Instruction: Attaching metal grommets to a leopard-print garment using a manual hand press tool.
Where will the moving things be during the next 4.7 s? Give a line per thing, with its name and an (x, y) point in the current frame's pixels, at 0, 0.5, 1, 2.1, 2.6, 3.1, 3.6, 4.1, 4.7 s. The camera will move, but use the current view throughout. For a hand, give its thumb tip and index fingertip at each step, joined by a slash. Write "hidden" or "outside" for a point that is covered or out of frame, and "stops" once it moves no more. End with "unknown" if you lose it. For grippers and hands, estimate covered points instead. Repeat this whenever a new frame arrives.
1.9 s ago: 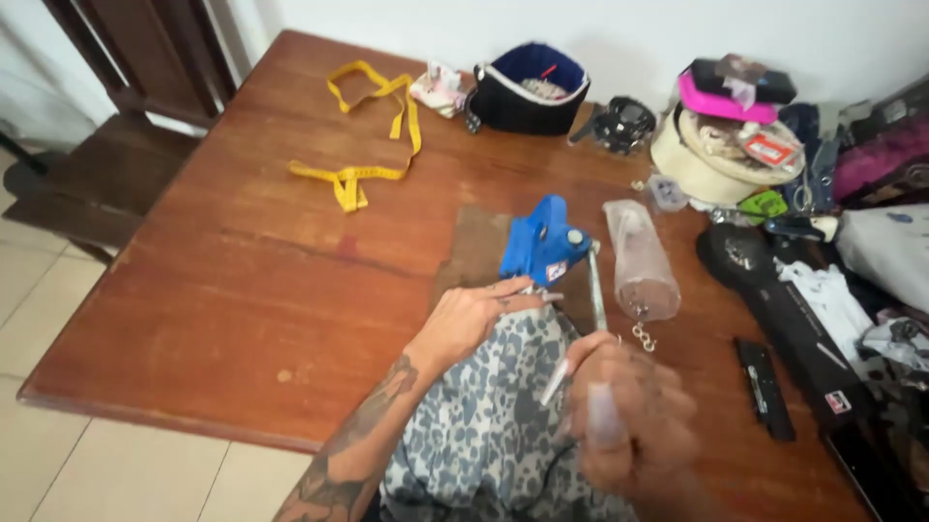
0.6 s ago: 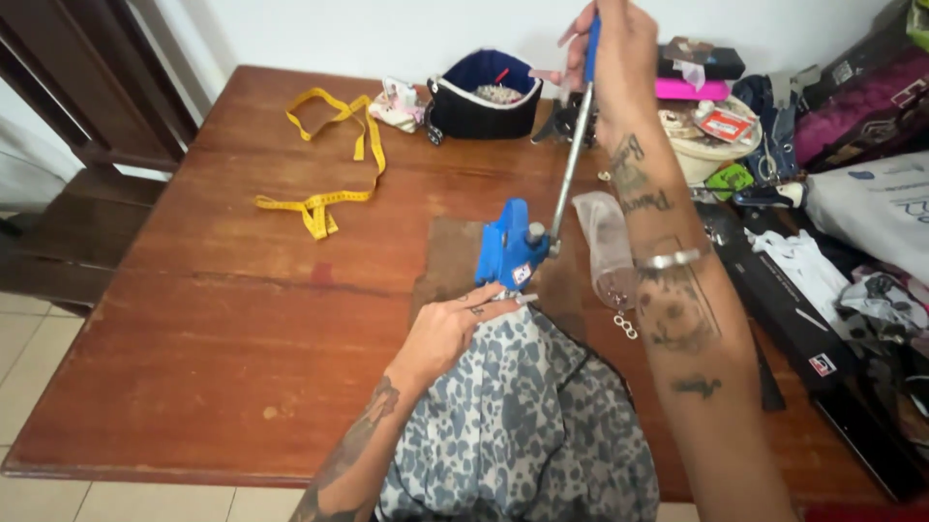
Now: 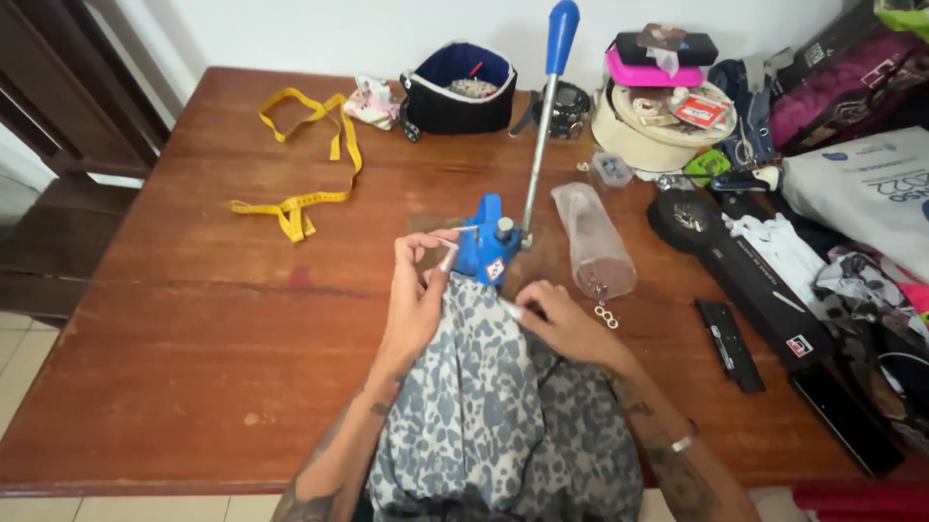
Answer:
grey leopard-print garment: (493, 406) (501, 395) (492, 428) (519, 433) (522, 430) (521, 433) (523, 431) (506, 427) (503, 427)
small metal grommet: hidden hidden hidden hidden hidden hidden (610, 301) (486, 283) hidden
left hand: (444, 261)/(434, 243) (444, 254)/(423, 238) (394, 320)/(379, 295) (439, 372)/(431, 393) (443, 376)/(446, 389) (446, 375)/(445, 394) (451, 374)/(442, 396) stops
right hand: (516, 313)/(515, 303) (546, 278)/(546, 274) (534, 350)/(529, 336) (649, 309)/(652, 306) (605, 279)/(613, 270) (621, 284)/(633, 292) (583, 292)/(586, 286) (498, 286)/(499, 280) (488, 289)/(494, 280)

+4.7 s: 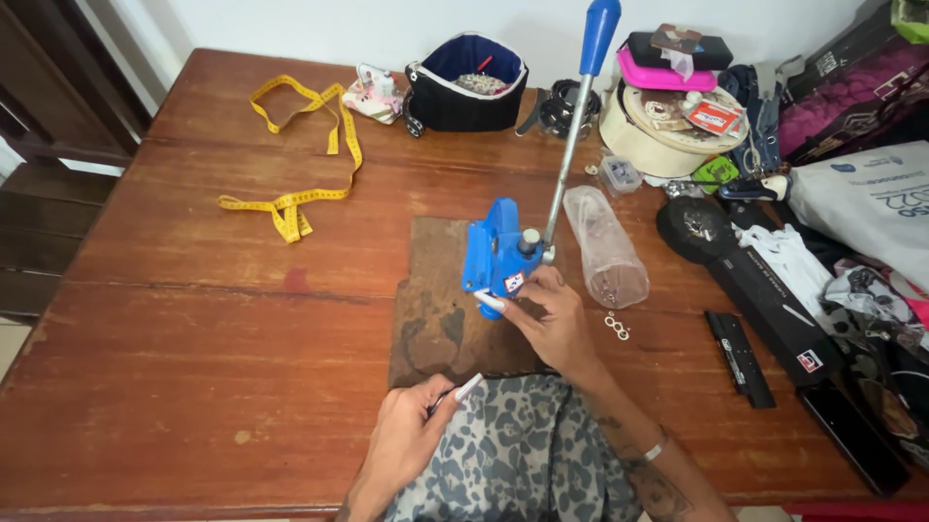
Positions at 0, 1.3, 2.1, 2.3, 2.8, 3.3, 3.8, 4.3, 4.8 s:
grey leopard-print garment: (511, 449) (496, 446) (483, 426) stops
left hand: (460, 390)/(446, 413) (463, 334)/(451, 365) (467, 305)/(463, 328) (462, 289)/(461, 309) (470, 282)/(465, 302) (468, 281)/(463, 304) (469, 282)/(462, 306) (472, 290)/(460, 309) (463, 307)/(489, 287)
right hand: (498, 304)/(504, 294) (549, 328)/(540, 339) (522, 300)/(524, 289) (523, 299)/(515, 307) (518, 292)/(523, 312) (519, 294)/(521, 315) (520, 295)/(522, 317) (516, 296)/(520, 320) (510, 296)/(518, 320)

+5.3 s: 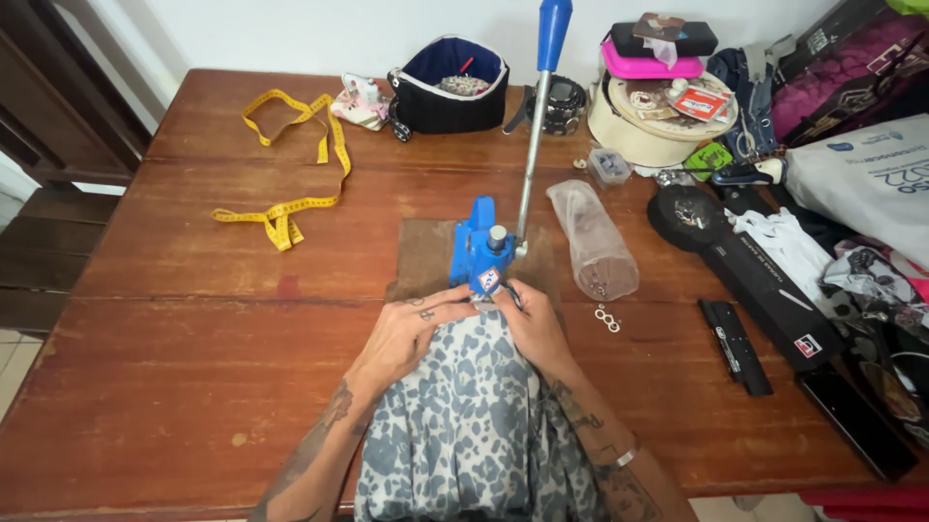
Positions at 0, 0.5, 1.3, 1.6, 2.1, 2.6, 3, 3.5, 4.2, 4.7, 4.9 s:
grey leopard-print garment: (472, 413) (469, 415) (474, 416) (468, 421) (453, 423) (453, 418) (477, 417) (475, 410) (477, 403) (472, 417) (467, 424)
blue hand press lever: (539, 119) (539, 119) (537, 122) (529, 241) (512, 357) (509, 348) (545, 140) (536, 124) stops
left hand: (440, 313)/(476, 314) (438, 314)/(482, 304) (422, 313)/(485, 305) (422, 316)/(482, 309) (427, 321)/(483, 308) (429, 315)/(483, 307) (431, 317)/(485, 306) (429, 291)/(444, 272) (431, 292)/(432, 301) (407, 316)/(409, 316) (388, 321)/(391, 320)
right hand: (494, 287)/(503, 310) (493, 285)/(496, 308) outside/(545, 1) (600, 141)/(576, 188) (499, 485)/(493, 473) (489, 467)/(495, 476) outside/(548, 49) (543, 220)/(546, 216) (549, 271)/(542, 281) (529, 310)/(528, 307) (519, 319)/(516, 314)

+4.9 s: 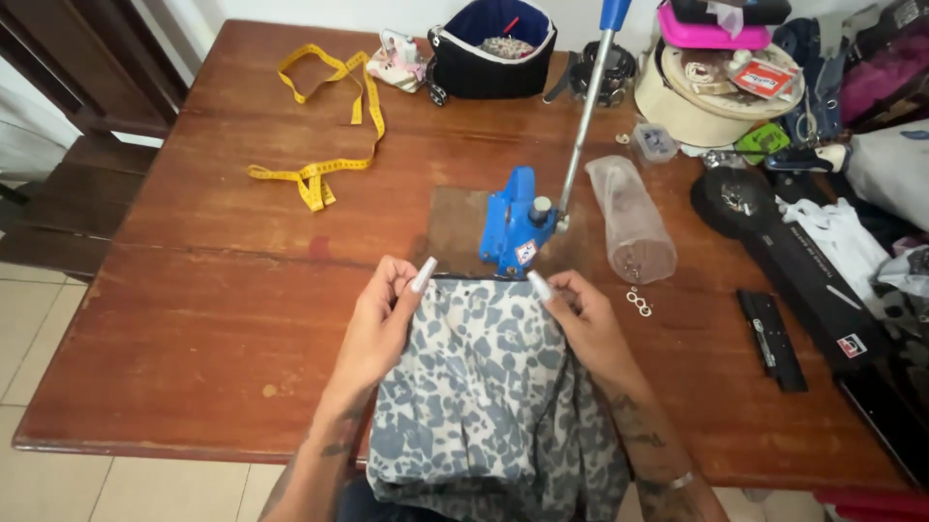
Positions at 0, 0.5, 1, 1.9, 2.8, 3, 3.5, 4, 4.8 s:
grey leopard-print garment: (491, 394) (505, 410) (513, 402) (498, 405) (495, 401) (492, 404) (487, 413) (509, 411) (511, 392)
left hand: (418, 286)/(421, 286) (444, 328)/(437, 336) (449, 318)/(437, 331) (452, 313)/(440, 332) (453, 314)/(443, 330) (451, 315)/(445, 327) (463, 300)/(466, 315) (483, 287)/(483, 301) (496, 261)/(494, 275)
right hand: (548, 295)/(546, 290) (541, 317)/(538, 313) (638, 264)/(643, 256) (554, 270)/(560, 268) (525, 263)/(524, 259) (529, 264)/(533, 263) (529, 339)/(526, 318) (532, 313)/(529, 308) (546, 261)/(546, 261)

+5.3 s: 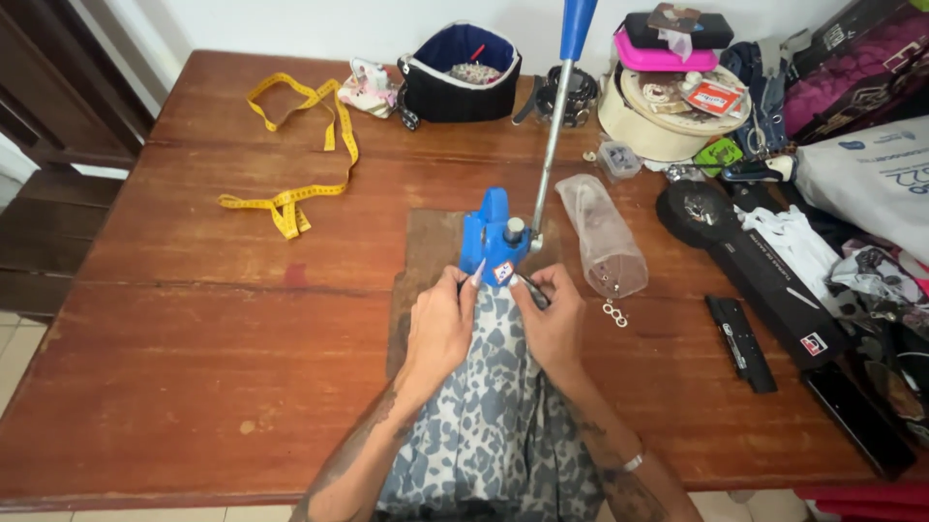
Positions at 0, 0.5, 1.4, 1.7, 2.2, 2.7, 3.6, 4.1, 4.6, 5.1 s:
grey leopard-print garment: (491, 409) (488, 409) (480, 411) (480, 416) (481, 413) (484, 412) (461, 416) (451, 412) (478, 422) (479, 413)
blue hand press lever: (557, 112) (557, 112) (557, 112) (557, 112) (557, 112) (557, 112) (528, 335) (523, 361) (562, 149) (555, 117)
left hand: (470, 279)/(468, 292) (474, 282)/(467, 295) (462, 307)/(487, 302) (457, 311)/(494, 305) (453, 313)/(493, 301) (442, 318)/(494, 299) (440, 321)/(491, 301) (452, 324)/(491, 305) (441, 317)/(491, 301) (443, 285)/(443, 267)
right hand: (517, 279)/(531, 281) (513, 282)/(529, 287) (507, 283)/(522, 285) (509, 287)/(522, 284) (515, 286)/(528, 272) (607, 57)/(630, 7) (523, 462)/(525, 471) (494, 499)/(501, 497) outside/(588, 31) (554, 211)/(549, 200)

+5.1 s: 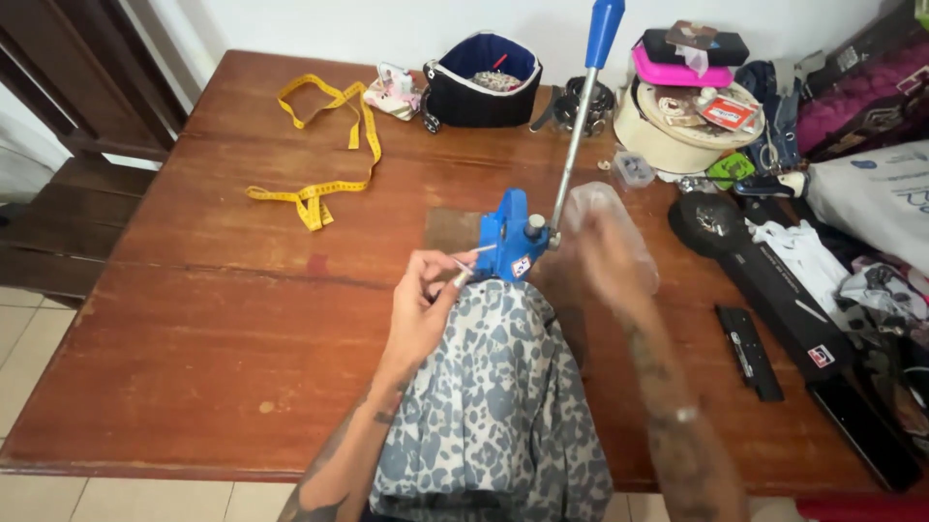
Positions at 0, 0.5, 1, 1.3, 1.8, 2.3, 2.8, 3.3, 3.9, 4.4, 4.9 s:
grey leopard-print garment: (493, 403) (498, 395) (491, 424) (485, 431) (489, 422) (493, 426) (495, 425) (488, 424) (484, 425) (478, 427) (491, 424)
left hand: (463, 279)/(464, 261) (465, 248)/(442, 232) (421, 303)/(408, 272) (453, 366)/(452, 362) (415, 341)/(417, 349) (428, 355)/(427, 358) (436, 351)/(436, 354) (443, 349)/(440, 355) (446, 349)/(442, 352) (446, 345)/(447, 350) (461, 300)/(465, 296)
right hand: (574, 211)/(568, 201) (563, 274)/(554, 283) (544, 333)/(548, 318) (499, 336)/(501, 323) (633, 278)/(644, 273) (634, 296)/(646, 302) (610, 304)/(623, 299) (506, 284)/(530, 294) (506, 283)/(507, 276) (533, 338)/(530, 318) (567, 347)/(571, 331)

